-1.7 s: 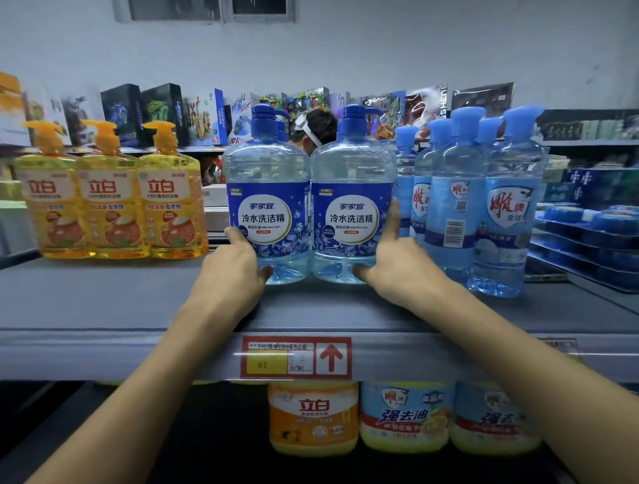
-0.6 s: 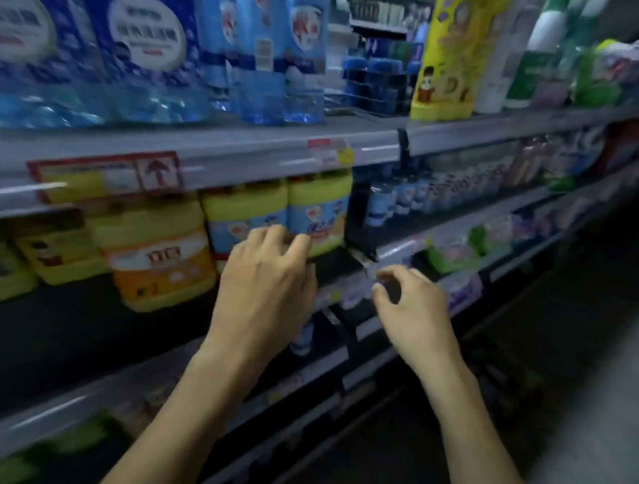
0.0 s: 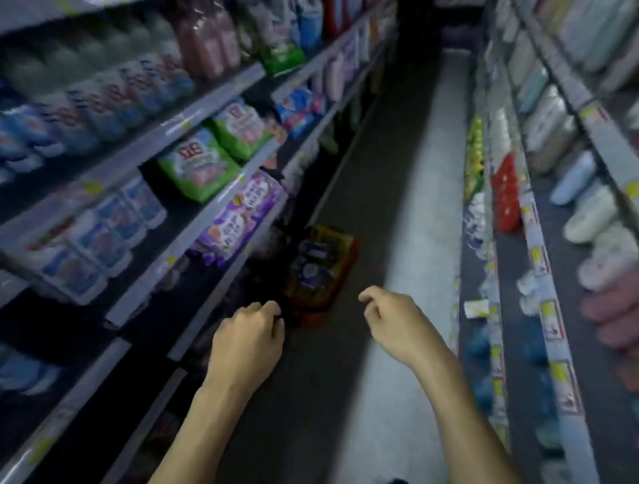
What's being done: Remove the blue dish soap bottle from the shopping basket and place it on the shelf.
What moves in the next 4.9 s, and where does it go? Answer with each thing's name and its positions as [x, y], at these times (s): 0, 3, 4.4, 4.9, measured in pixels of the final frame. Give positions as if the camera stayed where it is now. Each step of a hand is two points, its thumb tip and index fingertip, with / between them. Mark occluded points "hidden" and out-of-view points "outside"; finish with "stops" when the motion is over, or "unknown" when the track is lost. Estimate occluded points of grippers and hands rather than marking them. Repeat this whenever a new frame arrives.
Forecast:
blue dish soap pump bottle: [310, 274] [301, 220] [156, 115] outside
left hand: [283, 317]/[281, 312] [300, 209]/[281, 219] [157, 93]/[2, 84] unknown
right hand: [372, 304]/[358, 297] [322, 237]/[316, 232] [214, 115]/[144, 104] outside

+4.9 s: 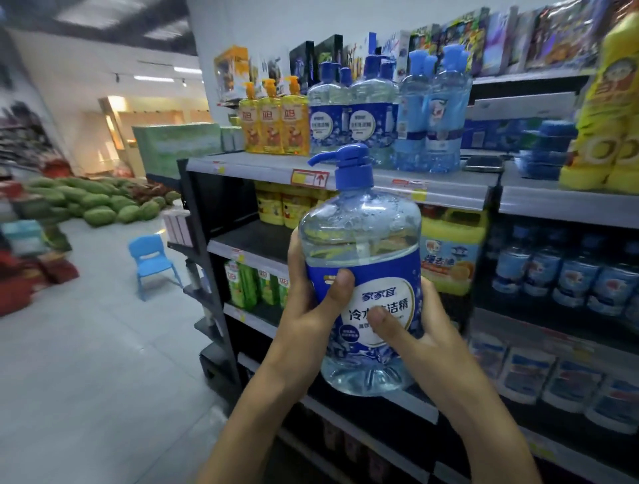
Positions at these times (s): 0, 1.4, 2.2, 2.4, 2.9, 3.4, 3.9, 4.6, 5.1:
blue dish soap pump bottle: [361, 279] [278, 134] [310, 114] [306, 121] [316, 126] [314, 124] [316, 123] [294, 156] hidden
left hand: [349, 274]/[323, 222] [252, 125]/[264, 104] [292, 111]/[294, 85] [294, 109]/[297, 90] [294, 161]/[302, 131] [294, 164]/[302, 124] [291, 164]/[305, 129] [278, 255]/[279, 259] [306, 374]/[304, 379]
right hand: [372, 314]/[387, 266] [259, 150]/[284, 140] [295, 134]/[315, 119] [287, 127]/[311, 122] [304, 156]/[317, 115] [304, 154]/[318, 116] [307, 159]/[327, 119] [296, 271]/[295, 272] outside/[321, 472]

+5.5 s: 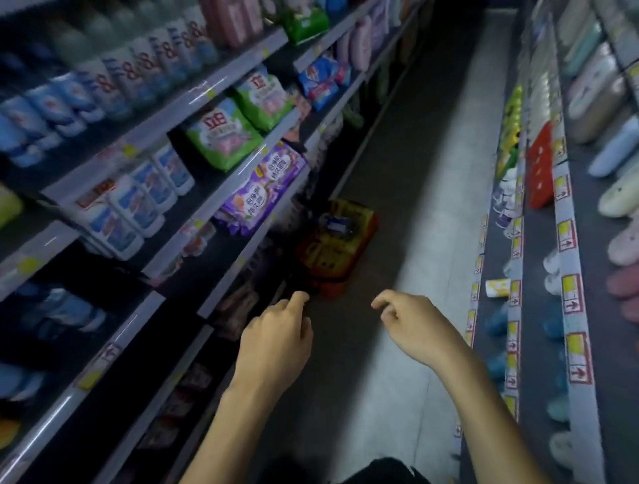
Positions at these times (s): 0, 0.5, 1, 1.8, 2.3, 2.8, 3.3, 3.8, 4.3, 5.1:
blue dish soap pump bottle: [337, 226] [337, 226] [337, 226] [337, 226] [332, 215] [327, 203] [290, 97] [218, 39] [89, 23] outside
left hand: [310, 312]/[310, 291] [337, 241]/[336, 241] [334, 188]/[334, 191] [331, 215]/[329, 214] unknown
right hand: [392, 311]/[370, 305] [399, 250]/[387, 252] [385, 183]/[377, 187] [346, 204]/[343, 207] unknown

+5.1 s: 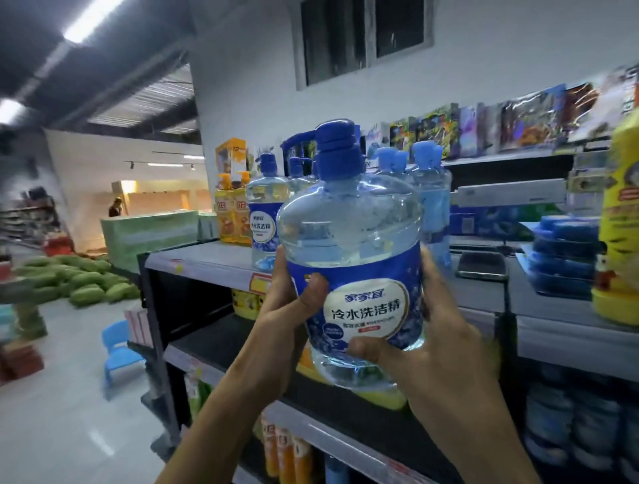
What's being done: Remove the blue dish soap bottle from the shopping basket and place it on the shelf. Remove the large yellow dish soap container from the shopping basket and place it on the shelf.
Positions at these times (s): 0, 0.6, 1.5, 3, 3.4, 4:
blue dish soap pump bottle: [354, 264] [312, 197] [326, 219] [337, 218] [337, 218] hidden
left hand: [324, 283]/[317, 233] [276, 206]/[280, 180] [265, 248]/[261, 225] [265, 254]/[245, 221] [272, 333]/[280, 301] outside
right hand: [337, 355]/[411, 233] [291, 252]/[335, 191] [291, 252]/[337, 210] [308, 259]/[345, 221] [324, 325]/[333, 314] unknown

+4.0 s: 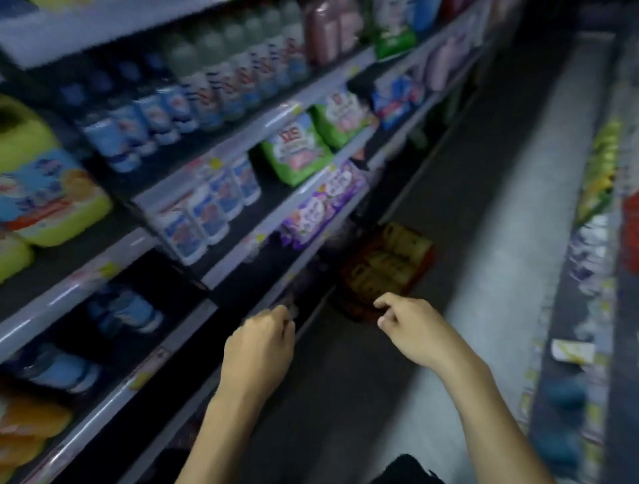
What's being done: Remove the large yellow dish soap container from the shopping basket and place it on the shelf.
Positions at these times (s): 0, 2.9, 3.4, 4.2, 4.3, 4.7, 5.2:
large yellow dish soap jug: [407, 242] [415, 198] [435, 103] [476, 127] [468, 157] [316, 261] outside
left hand: [292, 315]/[284, 328] [395, 225]/[400, 227] [407, 122]/[404, 133] [438, 178]/[359, 223] [428, 212]/[338, 265] [280, 324]/[205, 371] outside
right hand: [381, 314]/[371, 303] [418, 214]/[419, 207] [437, 130]/[421, 122] [430, 196]/[363, 180] [418, 228]/[344, 207] [306, 305]/[234, 298] [82, 437]/outside

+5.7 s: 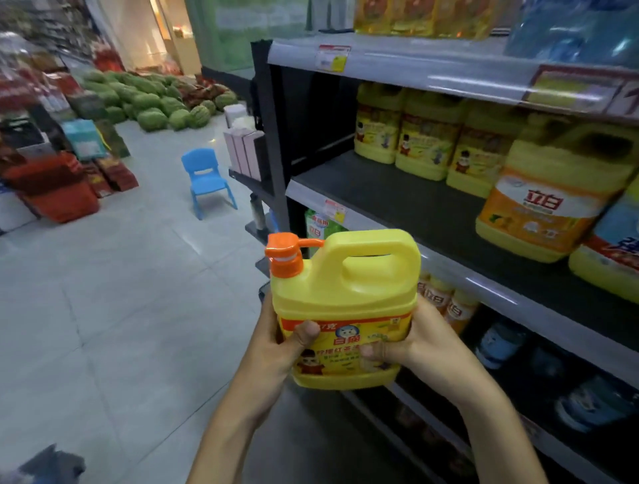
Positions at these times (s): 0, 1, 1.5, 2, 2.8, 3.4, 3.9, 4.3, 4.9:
large yellow dish soap jug: [345, 311] [415, 132] [423, 153] [440, 156] [435, 153] [435, 153] hidden hidden hidden
left hand: [322, 324]/[304, 276] [406, 149]/[414, 141] unknown
right hand: [360, 352]/[366, 287] [422, 188]/[456, 160] [438, 222]/[445, 226] [454, 216]/[467, 224] [454, 216]/[466, 225] [403, 351]/[401, 343] outside unknown

